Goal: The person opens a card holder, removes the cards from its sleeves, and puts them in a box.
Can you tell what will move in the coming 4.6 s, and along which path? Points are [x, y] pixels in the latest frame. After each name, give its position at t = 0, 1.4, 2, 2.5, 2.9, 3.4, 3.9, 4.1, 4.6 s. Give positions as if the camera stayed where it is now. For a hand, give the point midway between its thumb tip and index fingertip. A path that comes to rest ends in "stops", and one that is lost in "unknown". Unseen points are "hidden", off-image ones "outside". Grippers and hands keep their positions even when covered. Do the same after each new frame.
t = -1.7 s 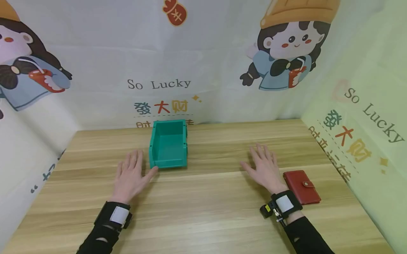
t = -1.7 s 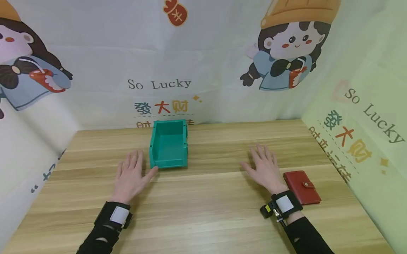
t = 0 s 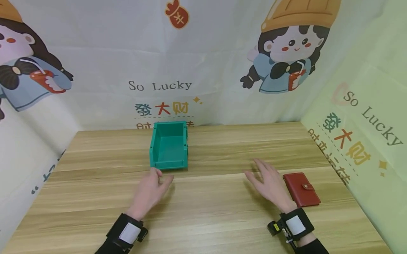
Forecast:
red card holder: [301, 189] [300, 189] [296, 189] [278, 186] [262, 184] [253, 185] [236, 185] [230, 187] [215, 189]
left hand: [165, 173] [231, 191] [237, 190] [242, 187] [243, 184] [238, 177] [224, 176] [218, 176] [204, 178]
right hand: [243, 163] [296, 176] [290, 177] [272, 175] [258, 174] [249, 174] [234, 176] [229, 177] [212, 178]

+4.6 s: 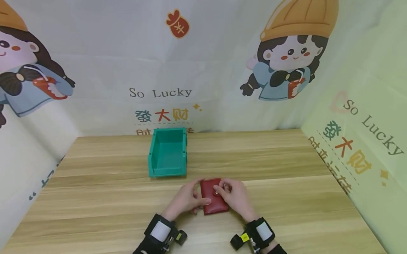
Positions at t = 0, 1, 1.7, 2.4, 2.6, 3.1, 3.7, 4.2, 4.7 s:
right hand: [211, 185] [206, 190] [206, 194] [208, 193] [207, 192] [208, 192] [211, 191] [224, 190] [229, 193]

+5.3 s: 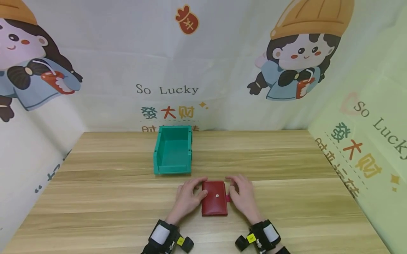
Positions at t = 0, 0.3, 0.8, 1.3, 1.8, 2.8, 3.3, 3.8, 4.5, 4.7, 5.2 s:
red card holder: [214, 198] [214, 198] [214, 198] [214, 198] [214, 199] [207, 200] [203, 201] stops
left hand: [202, 181] [202, 181] [202, 182] [203, 180] [207, 181] [187, 179] [180, 183] [182, 187] [197, 188] stops
right hand: [221, 178] [215, 178] [216, 178] [218, 177] [213, 182] [211, 184] stops

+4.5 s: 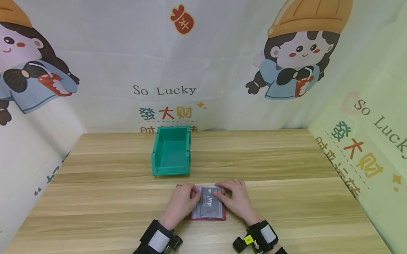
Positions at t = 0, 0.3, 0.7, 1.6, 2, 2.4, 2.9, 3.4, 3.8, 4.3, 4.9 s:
black VIP card: [211, 202] [211, 202] [210, 202] [211, 202] [210, 202] [210, 202] [209, 202] [206, 202] [202, 201] [190, 195] [180, 171]
left hand: [195, 189] [196, 188] [196, 189] [196, 191] [196, 191] [196, 191] [197, 192] [195, 191] [192, 189] [183, 182] [170, 163]

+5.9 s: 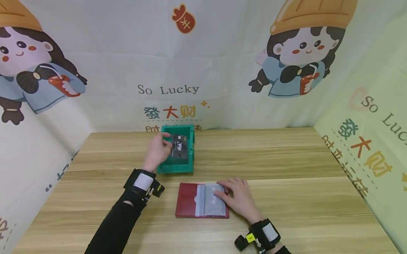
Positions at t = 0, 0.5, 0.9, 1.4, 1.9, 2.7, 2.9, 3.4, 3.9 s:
black VIP card: [179, 147] [182, 152] [183, 154] stops
left hand: [168, 139] [175, 144] [177, 147] [176, 156] [177, 158] [179, 154] [187, 161] [200, 185] [200, 190]

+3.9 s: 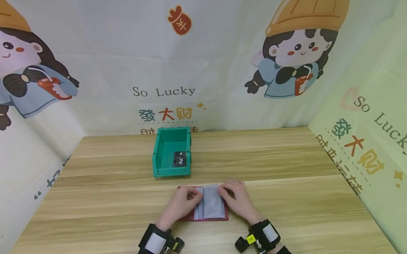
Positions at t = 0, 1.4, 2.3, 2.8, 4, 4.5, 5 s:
left hand: [198, 192] [196, 190] [181, 188] [188, 193] [197, 193] stops

